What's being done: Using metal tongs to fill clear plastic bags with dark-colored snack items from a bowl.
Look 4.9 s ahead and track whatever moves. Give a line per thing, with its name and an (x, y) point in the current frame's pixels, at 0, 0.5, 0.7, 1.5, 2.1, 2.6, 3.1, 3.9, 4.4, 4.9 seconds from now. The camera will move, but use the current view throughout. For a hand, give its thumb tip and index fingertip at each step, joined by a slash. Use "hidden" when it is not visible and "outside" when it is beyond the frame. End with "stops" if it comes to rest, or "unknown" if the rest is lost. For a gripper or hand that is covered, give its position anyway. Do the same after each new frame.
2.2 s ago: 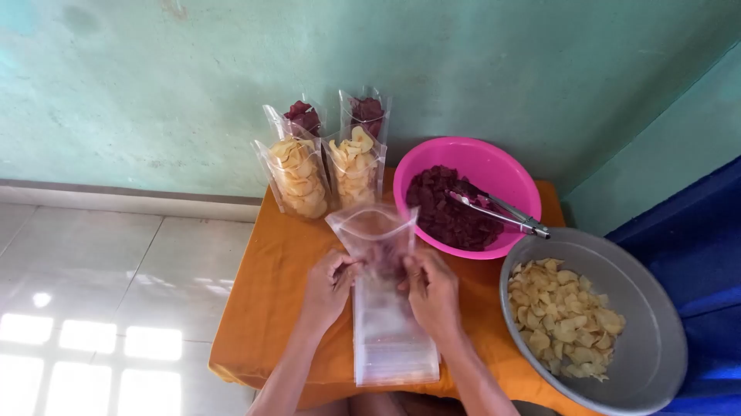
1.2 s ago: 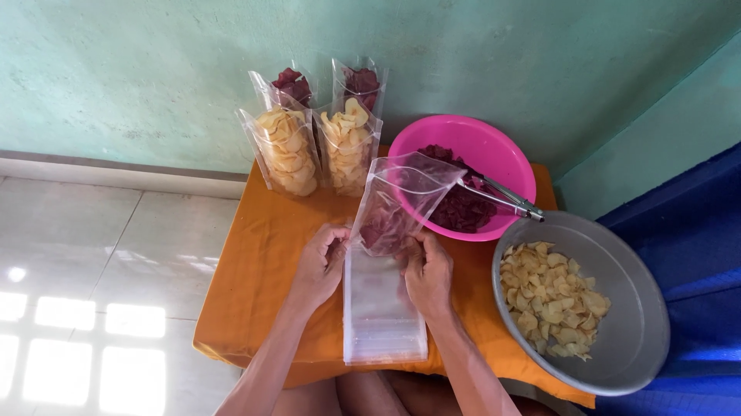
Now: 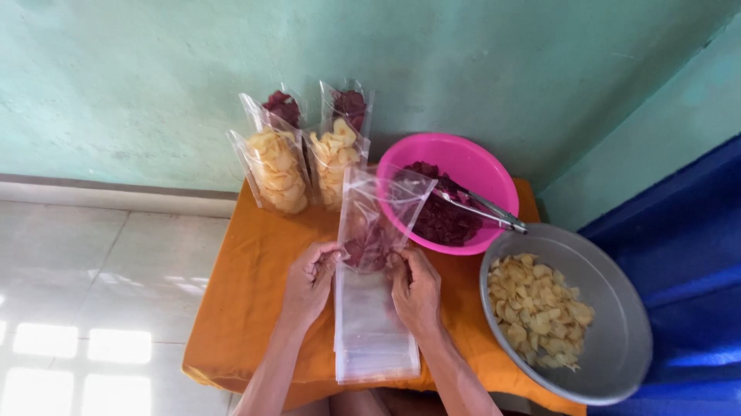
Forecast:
metal tongs: (482, 208) (482, 208) (482, 208) (482, 208) (482, 201) (489, 226) (511, 187) (462, 188) (487, 185) (481, 207)
left hand: (338, 254)/(346, 249) (339, 254)/(346, 257) (361, 263)/(333, 208) (387, 249)/(389, 187) (400, 245)/(376, 186) (415, 249)/(391, 176) (403, 247)/(379, 179) (392, 246)/(361, 177) stops
right hand: (397, 255)/(391, 259) (404, 264)/(393, 256) (403, 264)/(394, 262) (406, 269)/(399, 253) (494, 221)/(496, 194) (514, 236)/(514, 232) (529, 205)/(537, 187) (471, 200)/(478, 193) (499, 198)/(502, 195) (487, 217)/(500, 227)

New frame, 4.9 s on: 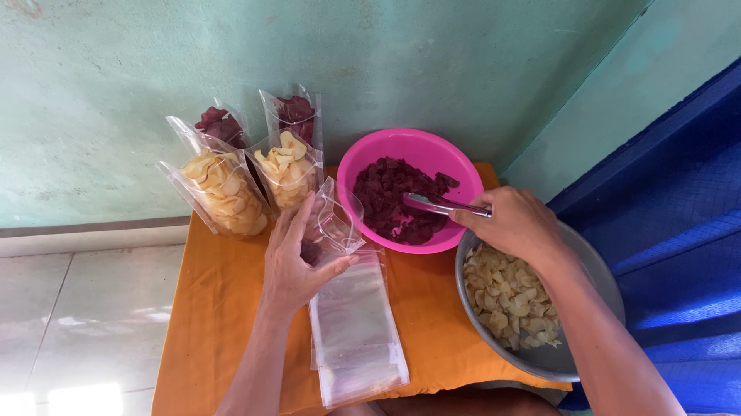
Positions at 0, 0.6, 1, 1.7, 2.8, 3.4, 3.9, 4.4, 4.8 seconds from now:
metal tongs: (446, 206) (463, 197) (452, 199) (443, 210) (456, 181) (473, 188) (465, 193) (444, 192) (450, 196)
right hand: (453, 215)/(468, 222) (484, 202)/(487, 213) (461, 216)/(460, 194) (465, 226)/(462, 202) (473, 193)/(480, 189) (479, 209)/(491, 191) (473, 208)/(477, 191) (464, 216)/(471, 197) (456, 211)/(469, 204)

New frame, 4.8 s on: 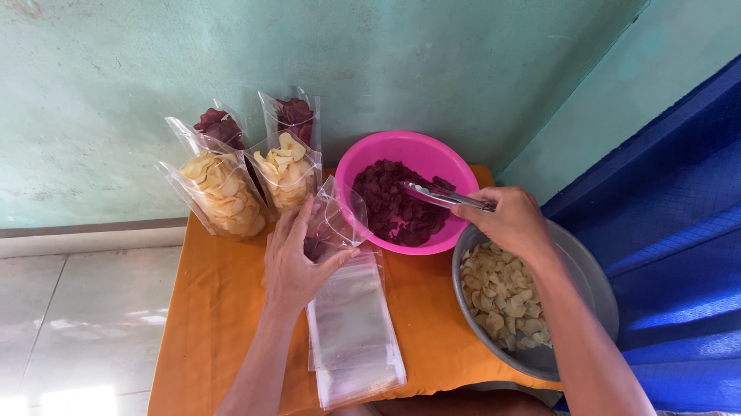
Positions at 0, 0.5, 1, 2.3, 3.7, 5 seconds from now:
metal tongs: (447, 198) (450, 190) (474, 191) (422, 196) (416, 189) (419, 207)
right hand: (453, 213)/(465, 206) (477, 206)/(480, 198) (476, 204)/(492, 196) (451, 213)/(457, 201) (422, 202)/(428, 196) (453, 219)/(453, 212)

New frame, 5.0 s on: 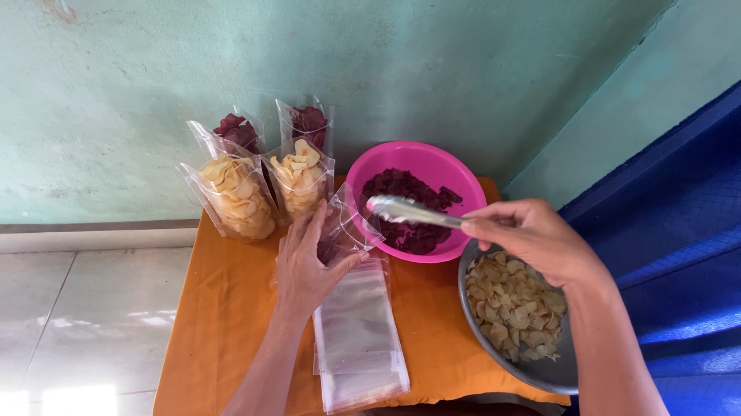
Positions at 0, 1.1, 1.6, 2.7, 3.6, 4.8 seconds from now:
clear zip bag with a few purple chips: (346, 229) (348, 229) (346, 228) (328, 228) (333, 224) (338, 225)
metal tongs: (428, 215) (472, 204) (471, 216) (460, 187) (437, 198) (437, 195)
left hand: (368, 258)/(323, 200) (369, 259)/(323, 201) (364, 255)/(322, 201) (347, 246)/(311, 205) (359, 253)/(301, 195) (362, 257)/(310, 197)
right hand: (463, 228)/(461, 221) (479, 224)/(493, 207) (493, 236)/(491, 212) (458, 211)/(476, 193) (444, 215)/(452, 205) (443, 207)/(449, 203)

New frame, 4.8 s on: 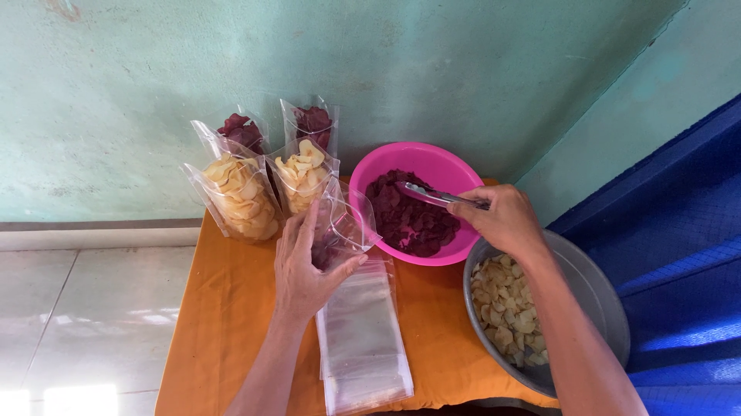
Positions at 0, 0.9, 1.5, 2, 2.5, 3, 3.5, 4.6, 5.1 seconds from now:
clear zip bag with a few purple chips: (343, 226) (343, 228) (343, 229) (345, 228) (345, 230) (334, 254) (340, 258) (306, 248) (356, 264)
metal tongs: (442, 198) (436, 195) (430, 204) (464, 192) (456, 203) (439, 221) (452, 232) stops
left hand: (366, 259)/(315, 198) (366, 255)/(314, 196) (367, 256)/(316, 197) (367, 256)/(316, 196) (366, 255)/(315, 199) (367, 276)/(299, 218) (368, 292)/(298, 225) (287, 277)/(293, 273) (325, 285)/(328, 286)
right hand: (449, 210)/(455, 206) (468, 216)/(463, 204) (437, 215)/(444, 210) (489, 208)/(492, 200) (476, 222)/(480, 209) (446, 241)/(461, 229) (376, 286)/(368, 286) (362, 340)/(360, 317) (378, 295)/(374, 287)

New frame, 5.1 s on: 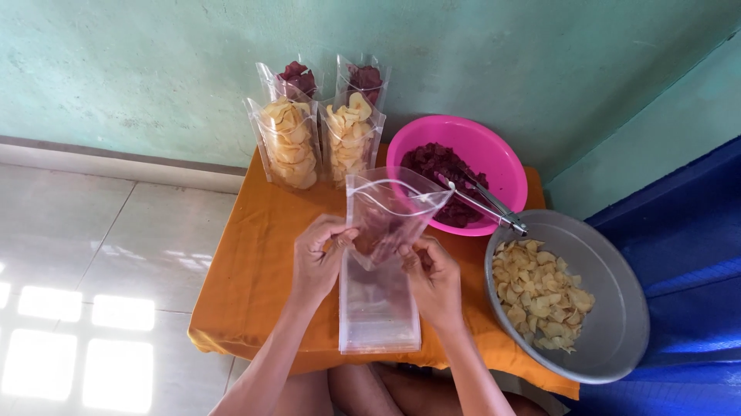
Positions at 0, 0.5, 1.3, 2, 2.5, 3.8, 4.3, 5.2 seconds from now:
clear zip bag with a few purple chips: (389, 216) (397, 217) (389, 234) (364, 219) (384, 225) (403, 188) stops
metal tongs: (485, 202) (485, 202) (485, 202) (485, 202) (485, 202) (485, 202) (468, 188) (494, 191)
left hand: (359, 229)/(361, 231) (360, 243)/(360, 245) (359, 237)/(361, 242) (394, 254)/(379, 222) (402, 256)/(384, 227) (427, 230)/(422, 154) (417, 223)/(402, 155) (417, 224)/(394, 147)
right hand: (405, 250)/(402, 242) (413, 246)/(405, 249) (416, 246)/(409, 247) (421, 257)/(415, 237) (415, 257)/(410, 240) (414, 260)/(408, 256) (469, 202)/(476, 176) (535, 207)/(517, 185)

